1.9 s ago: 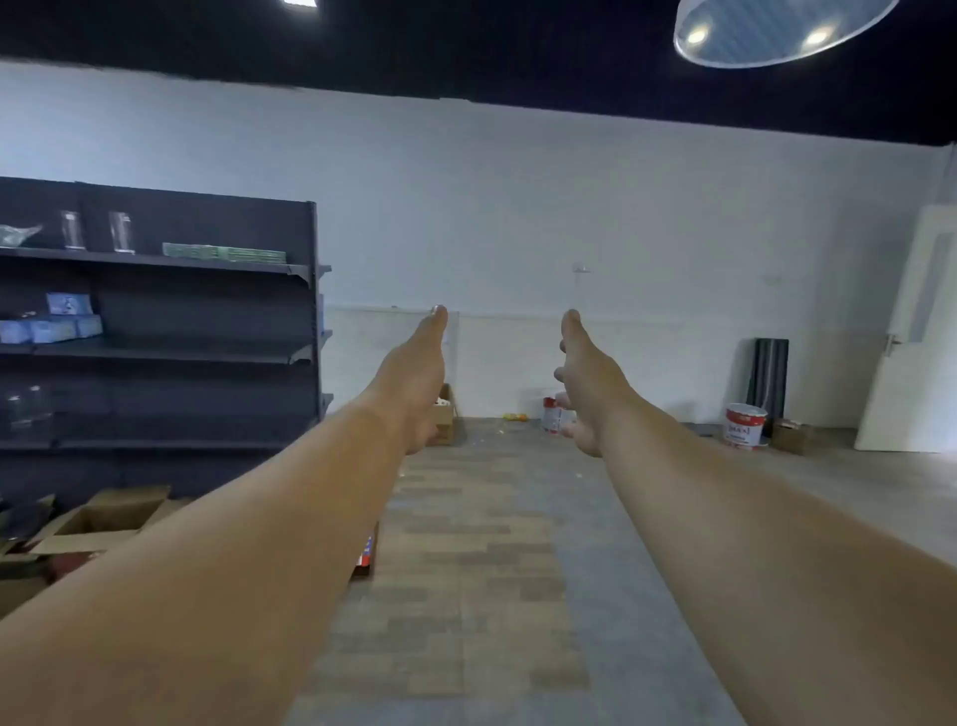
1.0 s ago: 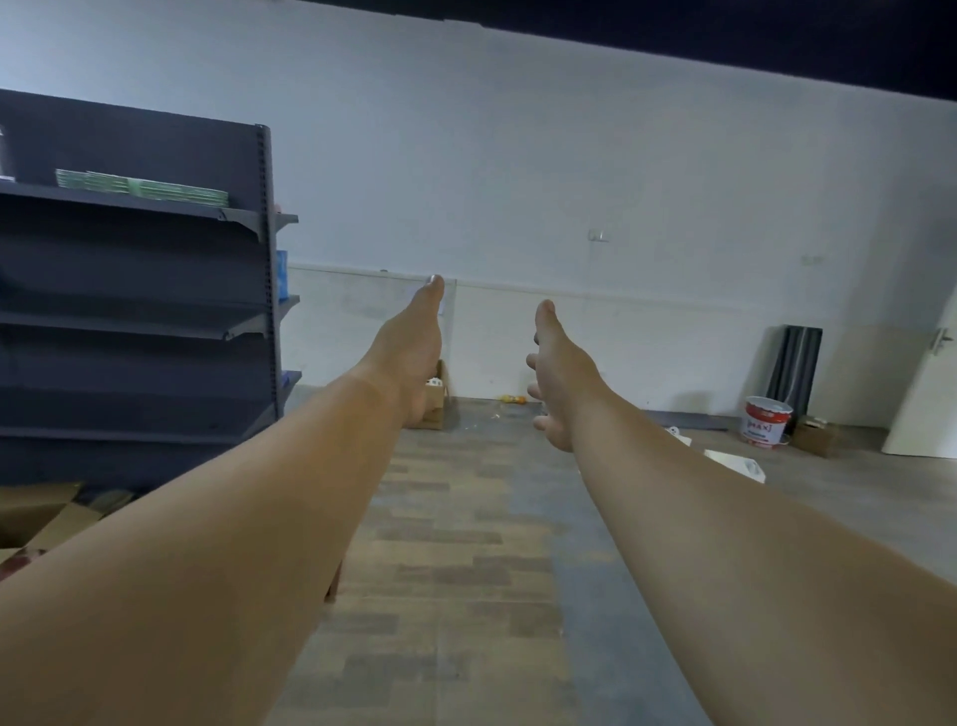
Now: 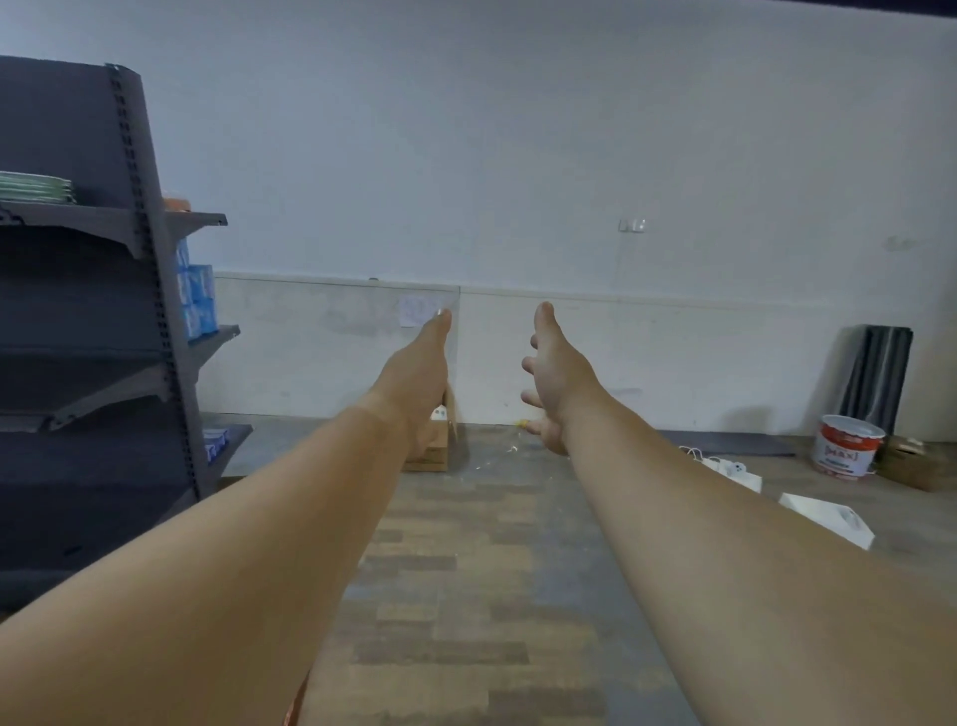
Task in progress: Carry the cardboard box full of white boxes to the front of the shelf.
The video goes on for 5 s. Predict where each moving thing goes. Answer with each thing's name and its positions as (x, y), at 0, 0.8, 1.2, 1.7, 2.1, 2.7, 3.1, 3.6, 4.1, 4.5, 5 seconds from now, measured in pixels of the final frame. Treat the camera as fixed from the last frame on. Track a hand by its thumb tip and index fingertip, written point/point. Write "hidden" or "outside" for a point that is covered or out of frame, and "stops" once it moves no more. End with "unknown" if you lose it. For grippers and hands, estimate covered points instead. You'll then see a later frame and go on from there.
left hand: (445, 312)/(458, 356) (423, 277)/(422, 301) (439, 278)/(434, 297) (446, 272)/(441, 288) (431, 271)/(428, 284) (429, 273)/(426, 284) (429, 279)/(426, 290) (418, 306)/(416, 318) (416, 337)/(418, 340) (413, 369)/(416, 374) (406, 382)/(399, 393)
right hand: (542, 305)/(533, 339) (466, 274)/(467, 295) (471, 274)/(473, 292) (470, 270)/(470, 284) (451, 270)/(452, 284) (446, 271)/(446, 283) (445, 277)/(446, 288) (435, 306)/(436, 317) (432, 334)/(435, 347) (436, 370)/(434, 381) (440, 389)/(449, 397)

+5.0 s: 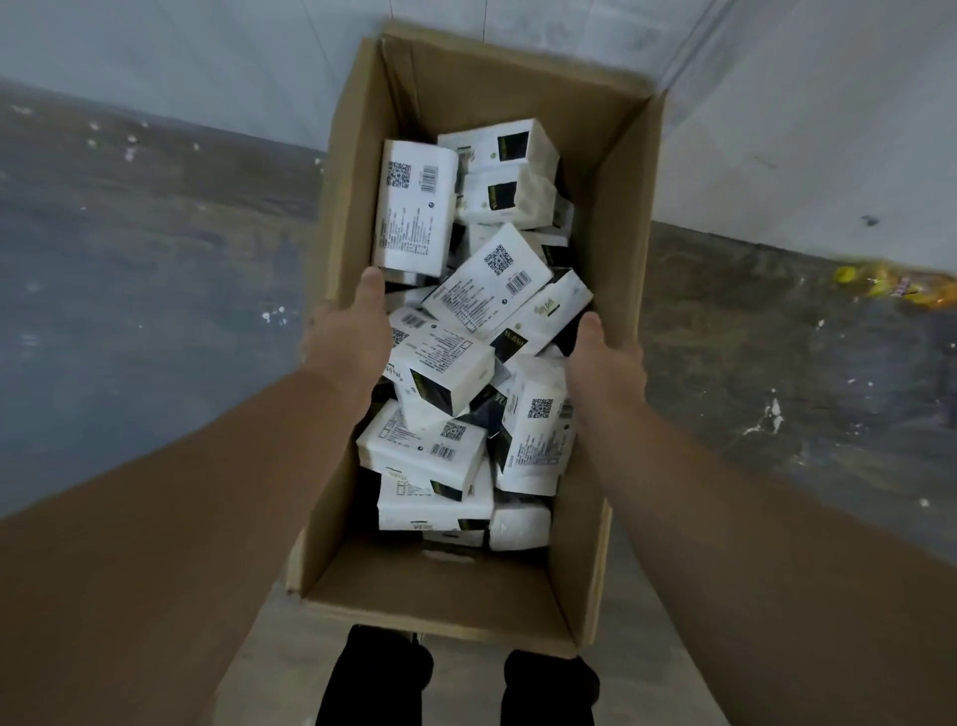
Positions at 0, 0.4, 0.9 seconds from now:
left hand: (365, 265)/(332, 302) (366, 300)/(315, 317) (371, 335)/(334, 321)
right hand: (593, 312)/(626, 338) (582, 345)/(635, 353) (551, 359)/(590, 358)

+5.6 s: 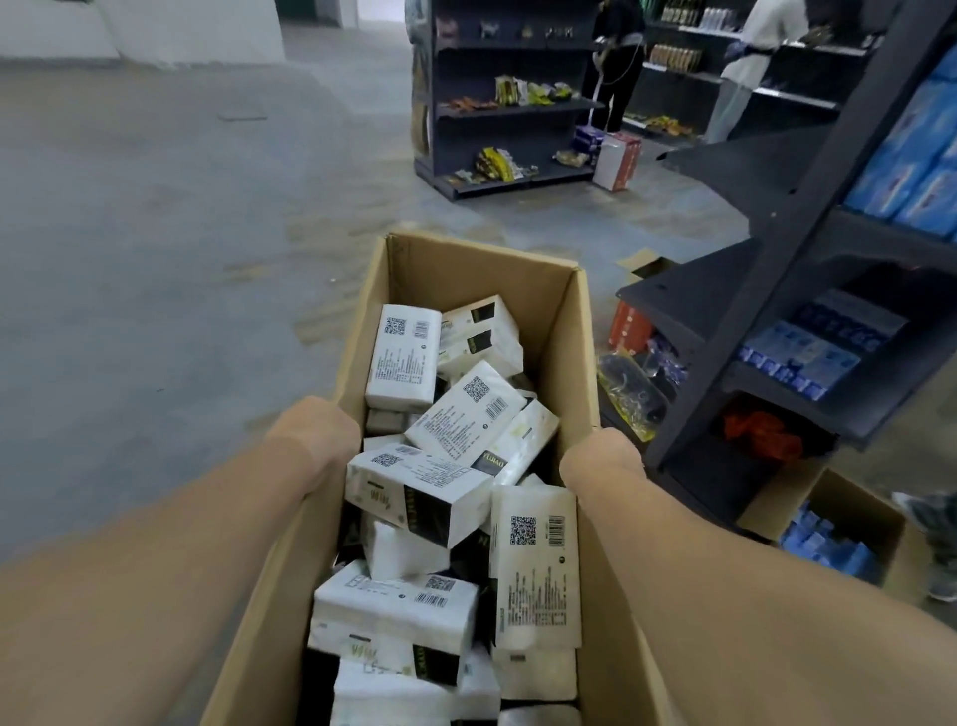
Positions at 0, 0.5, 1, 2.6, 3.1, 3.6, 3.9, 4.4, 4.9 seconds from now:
open brown cardboard box: (456, 501) (445, 389) (438, 318) (568, 219) (622, 210) (664, 221) (680, 230) (682, 241) (677, 251)

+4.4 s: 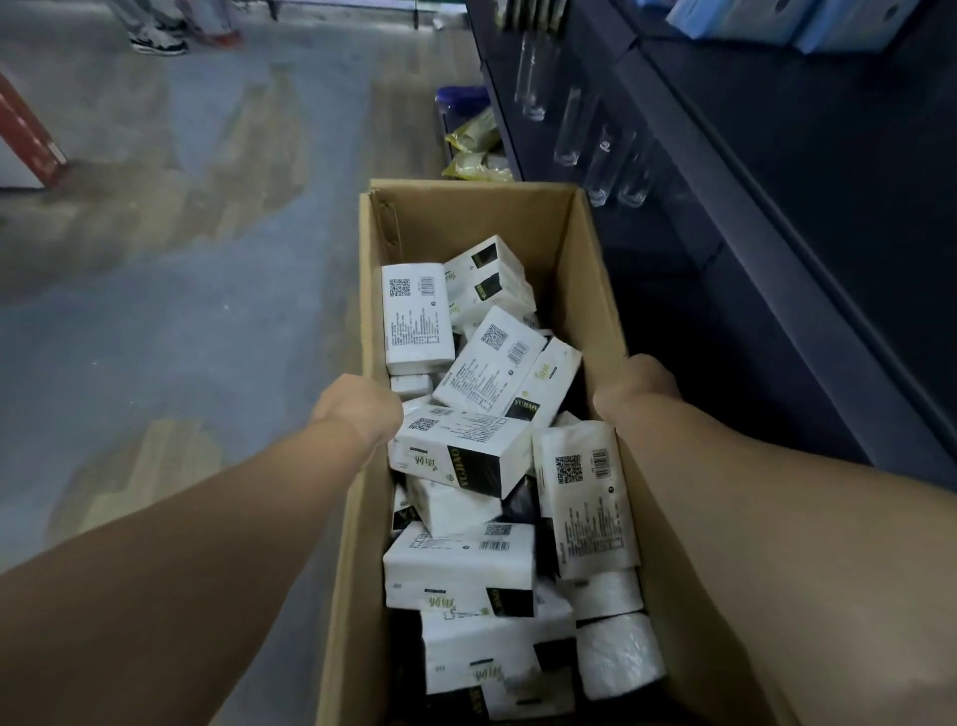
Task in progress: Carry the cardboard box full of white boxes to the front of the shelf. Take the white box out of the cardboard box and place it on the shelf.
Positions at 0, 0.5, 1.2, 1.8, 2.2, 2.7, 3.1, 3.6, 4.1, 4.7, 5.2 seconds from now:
open brown cardboard box: (493, 464) (490, 472) (485, 488) (491, 491) (487, 466) stops
left hand: (362, 417)/(381, 422) (375, 421)/(384, 435) (370, 439)/(369, 454) (377, 435)/(369, 439) (383, 425)/(360, 414) (433, 375)/(407, 349) (467, 334)/(446, 324) (518, 273)/(511, 297) (572, 280)/(553, 311) (578, 253)/(564, 286) (606, 343)/(584, 368)
right hand: (615, 379)/(618, 380) (596, 400)/(605, 397) (601, 416)/(614, 406) (590, 417)/(621, 400) (590, 412)/(633, 386) (571, 400)/(619, 374) (530, 361)/(579, 374) (577, 338)/(581, 377) (598, 353)/(594, 385) (591, 327)/(587, 377) (625, 449)/(614, 490)

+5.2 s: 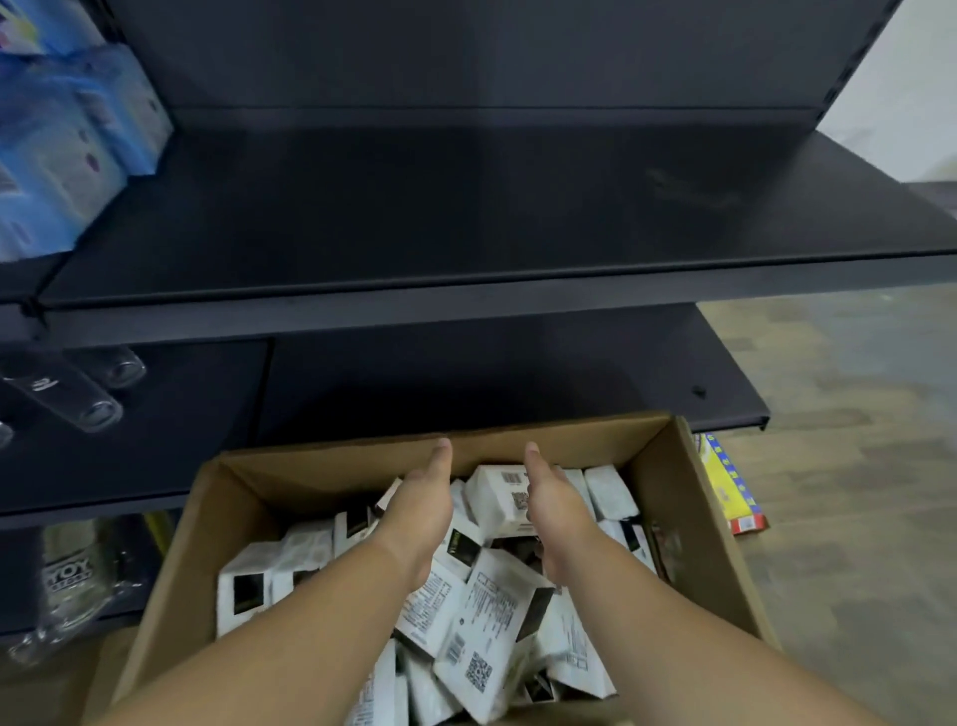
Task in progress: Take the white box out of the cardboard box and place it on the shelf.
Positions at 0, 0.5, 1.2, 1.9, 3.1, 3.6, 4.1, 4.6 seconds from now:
small white box with black end: (505, 500) (505, 500) (531, 492) (521, 476) (364, 440) (428, 267) (396, 189) (299, 165)
left hand: (442, 439)/(432, 466) (497, 447)/(502, 479) (523, 451)/(501, 487) (480, 458)/(491, 457) (264, 375)/(299, 386) (302, 157)/(337, 185) (274, 75)/(288, 105) (207, 100)/(223, 114)
right hand: (530, 443)/(538, 459) (579, 453)/(581, 476) (567, 458)/(568, 488) (583, 457)/(584, 461) (430, 370)/(472, 349) (514, 176)/(536, 169) (475, 109)/(478, 114) (354, 116)/(367, 117)

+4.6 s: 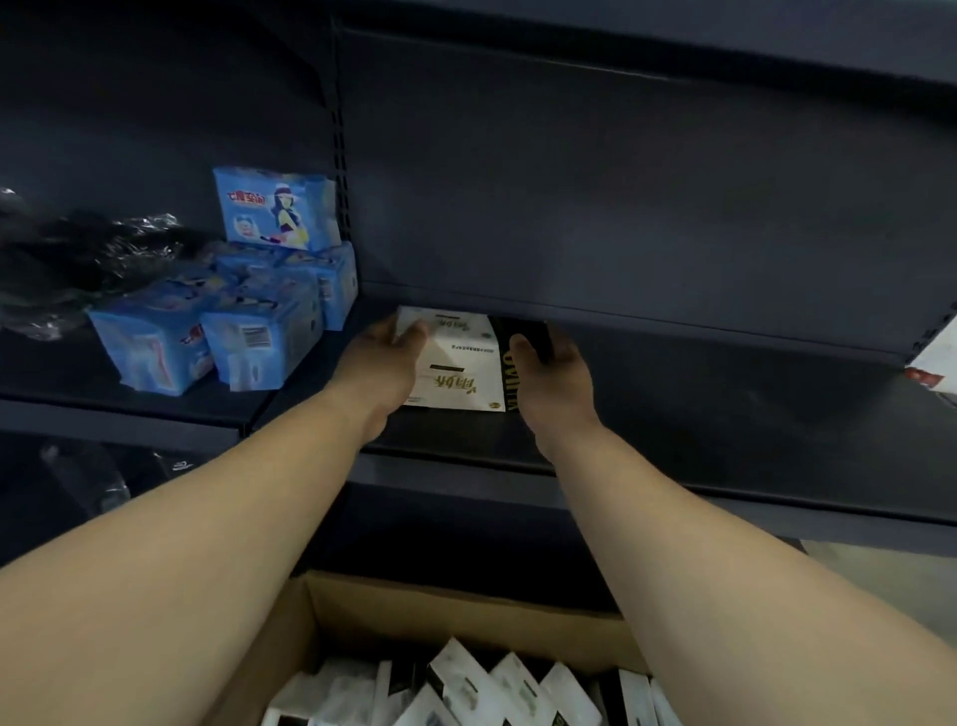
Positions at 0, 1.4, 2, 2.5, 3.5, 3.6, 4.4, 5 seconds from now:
small white box with black end: (468, 361) (410, 282) (408, 276) (411, 284) (411, 284) (411, 284) (411, 284) hidden
left hand: (421, 313)/(422, 317) (381, 271)/(377, 259) (383, 268)/(377, 262) (393, 207)/(397, 238) (632, 295)/(575, 331) (662, 318)/(598, 353) (684, 596)/(662, 598) (557, 682)/(547, 712)
right hand: (518, 334)/(523, 331) (449, 265)/(462, 276) (436, 275)/(446, 276) (468, 228)/(470, 254) (763, 299)/(702, 325) (814, 327)/(737, 345) (815, 635)/(738, 594) outside

